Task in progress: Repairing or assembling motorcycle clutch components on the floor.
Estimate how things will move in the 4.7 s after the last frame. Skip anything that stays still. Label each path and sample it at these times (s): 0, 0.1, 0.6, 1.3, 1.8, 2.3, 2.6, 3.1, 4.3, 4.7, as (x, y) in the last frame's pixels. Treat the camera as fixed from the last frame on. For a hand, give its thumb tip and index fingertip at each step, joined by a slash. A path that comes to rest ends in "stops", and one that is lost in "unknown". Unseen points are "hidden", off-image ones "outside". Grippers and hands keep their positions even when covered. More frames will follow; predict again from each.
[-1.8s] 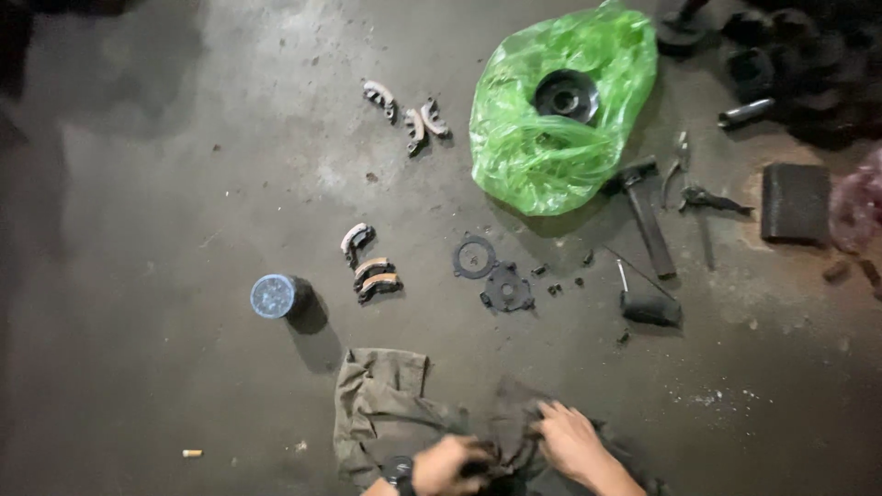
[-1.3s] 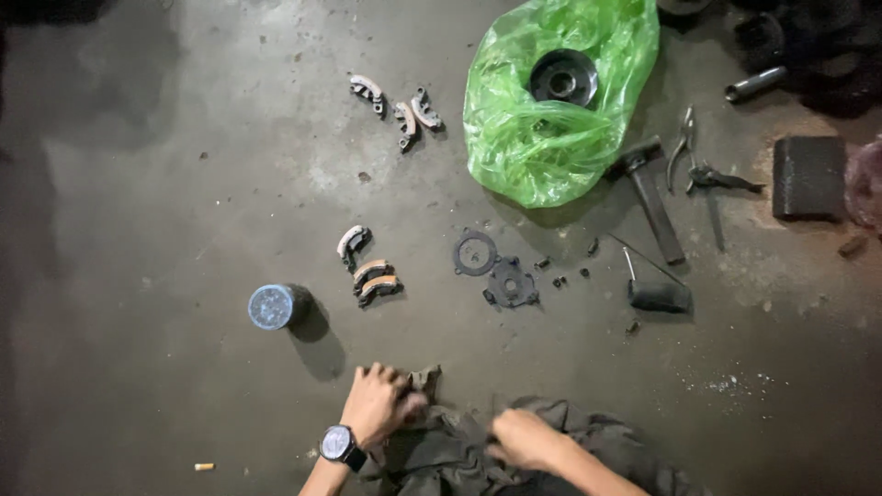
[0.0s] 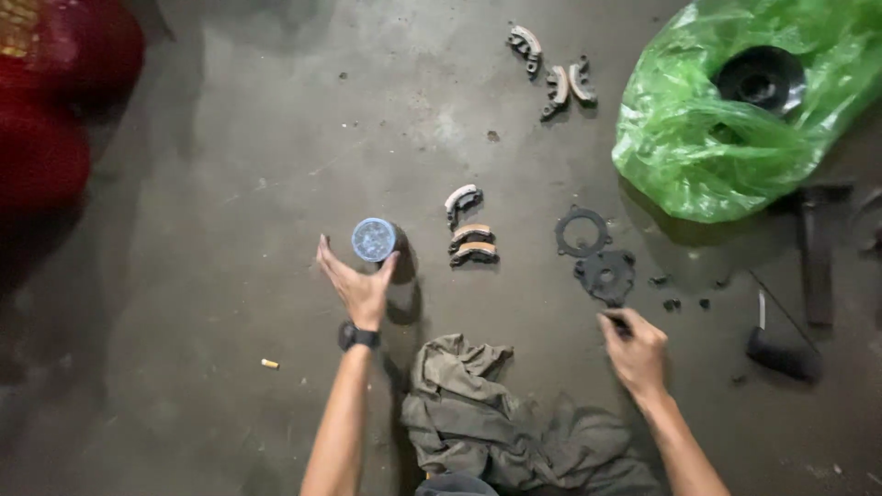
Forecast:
clear jar of small black parts: (378, 247) (370, 250) (560, 344) (589, 330) (557, 343) (554, 334) (561, 332) (559, 330) (571, 349) (589, 351)
blue jar lid: (373, 238) (367, 242) (594, 352) (658, 362) (650, 360) (650, 360) (650, 360) (650, 360) (600, 357) (613, 360)
small black rubber dampers: hidden hidden hidden hidden hidden hidden (621, 316) (663, 267) (668, 282) (668, 282)
left hand: (392, 256)/(325, 240) (395, 257)/(343, 236) (552, 376)/(562, 314) (555, 354)/(571, 295) (547, 374)/(558, 317) (546, 363)/(549, 307) (550, 359)/(547, 301) (546, 354)/(537, 297) (561, 382)/(573, 318) (564, 381)/(568, 317)
right hand: (599, 319)/(604, 313) (579, 320)/(585, 317) (564, 349)/(584, 331) (616, 373)/(648, 352) (554, 350)/(553, 341) (556, 341)/(551, 330) (627, 312)/(604, 299) (649, 284)/(647, 266) (577, 376)/(586, 322) (555, 373)/(583, 317)

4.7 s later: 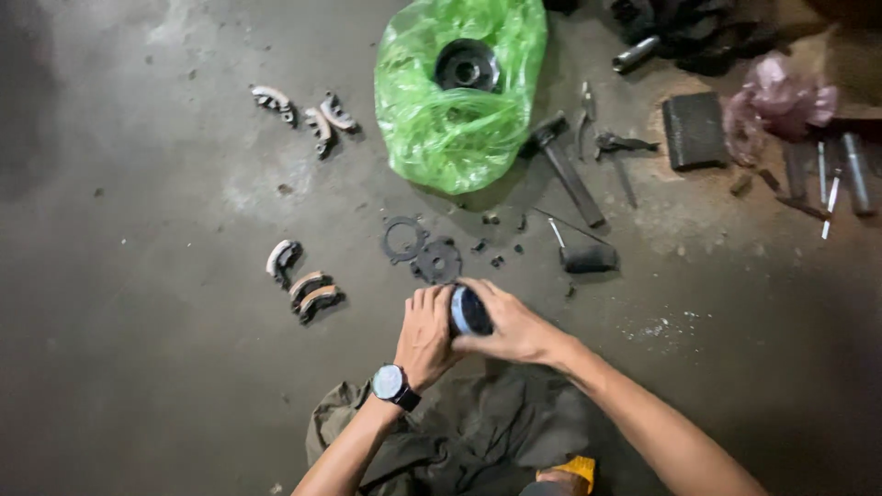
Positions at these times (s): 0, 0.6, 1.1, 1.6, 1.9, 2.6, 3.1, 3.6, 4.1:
clear jar of small black parts: (449, 313) (677, 227) (662, 238) stops
blue jar lid: (470, 311) (684, 222) (674, 236) stops
dark clutch base plate with pins: (437, 260) (437, 260) (437, 260) (430, 253) (433, 260) (435, 272) (441, 273) (438, 275) (437, 285)
small black rubber dampers: (491, 219) (491, 219) (498, 213) (456, 251) (456, 264) (472, 266) (478, 249) (457, 259) (464, 268)
left hand: (474, 344)/(450, 286) (421, 310)/(402, 271) (419, 300)/(407, 273) (454, 285)/(452, 272) (450, 297)/(453, 285) (428, 307)/(432, 290) (425, 301)/(432, 285) stops
right hand: (456, 342)/(461, 280) (647, 228)/(707, 192) (509, 219)/(509, 206) (465, 253)/(466, 243) (466, 269)/(467, 259) (474, 265)/(477, 257) (484, 250)/(482, 245) (464, 257)/(462, 252) (468, 273)/(469, 267)

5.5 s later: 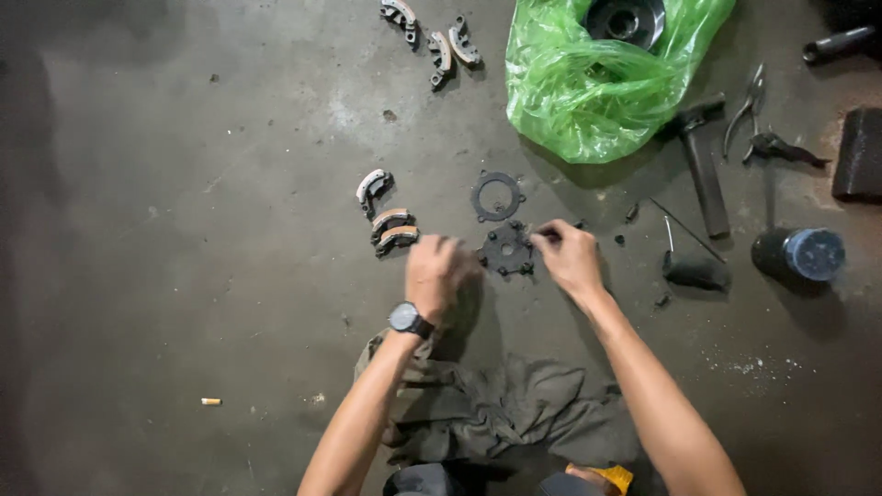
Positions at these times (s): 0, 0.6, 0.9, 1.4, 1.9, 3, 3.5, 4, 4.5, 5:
dark clutch base plate with pins: (507, 249) (507, 249) (507, 249) (507, 249) (491, 267) (493, 276) (493, 276) (495, 270) (499, 290) (488, 287)
curved clutch shoe with orange lining: (397, 238) (454, 261) (501, 269) (511, 308) (523, 293) (498, 329) (498, 329) (516, 312) (513, 347) (513, 347)
curved clutch shoe with orange lining: (390, 220) (390, 220) (390, 220) (390, 220) (390, 220) (465, 299) (467, 297) (452, 281) (444, 284) (444, 284)
curved clutch shoe with pale lining: (372, 186) (372, 186) (372, 186) (372, 186) (372, 186) (372, 186) (372, 186) (372, 186) (387, 224) (499, 327)
left hand: (456, 259)/(453, 241) (441, 274)/(426, 231) (462, 273)/(462, 261) (504, 311)/(502, 308) (470, 279)/(465, 264) (472, 293)/(473, 289) (489, 299)/(479, 293) (448, 289)/(445, 271) (403, 233)/(392, 221) (493, 327)/(486, 329)
right hand: (536, 237)/(539, 230) (501, 266)/(491, 258) (521, 271)/(508, 257) (515, 319)/(514, 296) (514, 287)/(516, 274) (499, 322)/(496, 295) (524, 282)/(525, 268) (516, 302)/(516, 286) (519, 302)/(519, 292) (520, 327)/(513, 311)

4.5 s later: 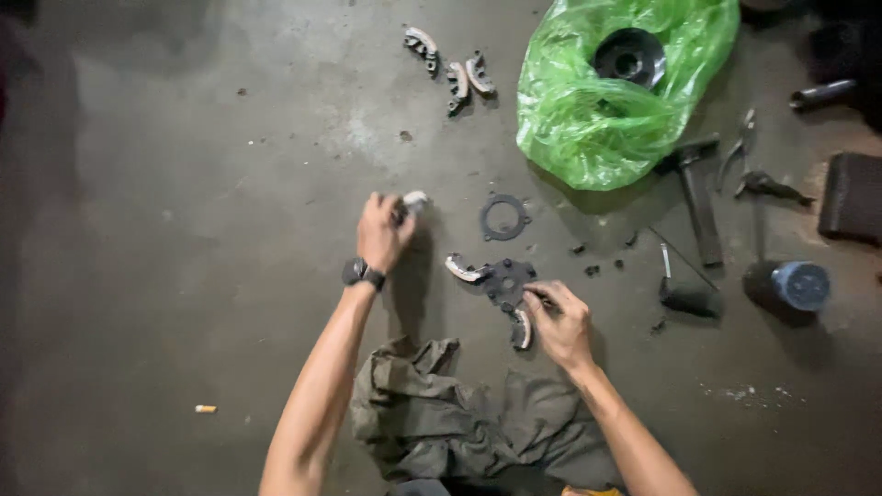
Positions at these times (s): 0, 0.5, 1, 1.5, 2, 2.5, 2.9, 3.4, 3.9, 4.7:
dark clutch base plate with pins: (509, 282) (497, 279) (499, 291) (492, 294) (504, 299) (507, 294) (503, 294) (505, 293) (508, 289) (514, 303)
curved clutch shoe with orange lining: (521, 328) (521, 328) (521, 328) (521, 328) (521, 328) (532, 338) (508, 326) (508, 322) (506, 318) hidden
curved clutch shoe with orange lining: (466, 270) (466, 270) (475, 285) (471, 285) (477, 282) (496, 270) (497, 272) (496, 272) (490, 268) hidden
curved clutch shoe with pale lining: (409, 205) (514, 314) (540, 290) (532, 280) (534, 280) (539, 281) (533, 278) (533, 279) (535, 280) hidden
left hand: (415, 221)/(405, 208) (500, 318)/(493, 321) (476, 296)/(473, 273) (456, 294)/(466, 275) (459, 281)/(448, 249) (472, 291)/(472, 260) (486, 335)/(486, 259) (498, 333)/(484, 258) (496, 332)/(484, 258) (518, 329)/(490, 254)
right hand: (528, 296)/(528, 285) (527, 321)/(520, 305) (526, 292)/(529, 278) (518, 287)/(516, 274) (522, 284)/(522, 272) (522, 336)/(529, 349) (540, 293)/(544, 292) (540, 292)/(550, 297) (523, 308)/(545, 282) (529, 347)/(528, 259)

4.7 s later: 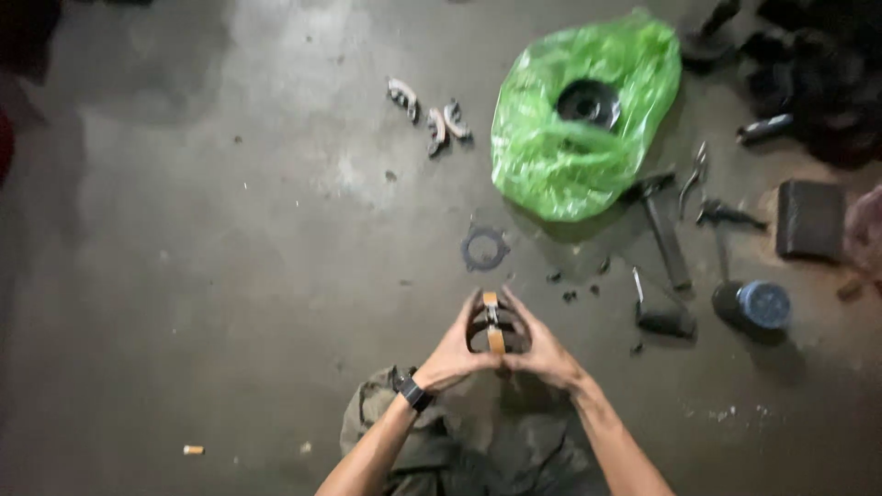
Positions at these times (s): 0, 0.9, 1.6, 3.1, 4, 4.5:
dark clutch base plate with pins: (491, 328) (526, 371) (534, 356) (522, 331) (522, 340) (536, 366)
left hand: (495, 351)/(470, 286) (548, 425)/(526, 323) (539, 428)/(504, 306) (539, 386)/(523, 277) (534, 395)/(532, 295) (529, 405)/(551, 315)
right hand: (504, 366)/(504, 291) (540, 406)/(530, 327) (584, 363)/(536, 306) (534, 370)/(529, 282) (527, 382)/(525, 295) (569, 322)/(528, 321)

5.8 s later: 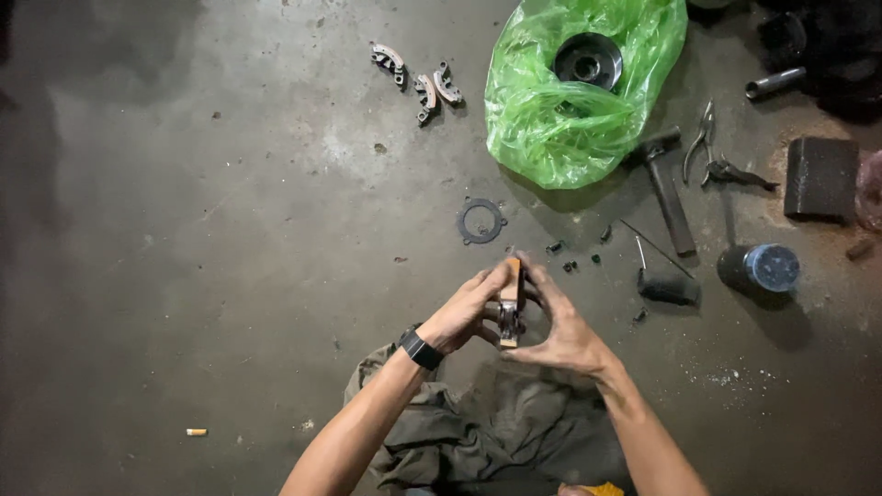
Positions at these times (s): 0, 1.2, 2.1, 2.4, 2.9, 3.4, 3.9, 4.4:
dark clutch base plate with pins: (507, 304) (528, 309) (488, 293) (496, 289) stops
small dark clutch spring: (554, 247) (554, 247) (536, 257) (504, 313) (498, 308) hidden hidden hidden
small dark clutch spring: (605, 233) (605, 233) (605, 233) (605, 233) (605, 233) (605, 233) (609, 246) (526, 314)
left hand: (500, 271)/(512, 267) (481, 317)/(464, 261) (486, 328)/(468, 264) (487, 326)/(485, 300) (482, 317)/(486, 300) (479, 315)/(489, 292) (483, 322)/(487, 260) (495, 327)/(499, 313)
right hand: (505, 357)/(523, 254) (543, 313)/(520, 277) (532, 266)/(531, 254) (514, 317)/(516, 307) (526, 303)/(527, 294) (523, 285)/(531, 268) (580, 246)/(599, 243) (509, 315)/(506, 314)

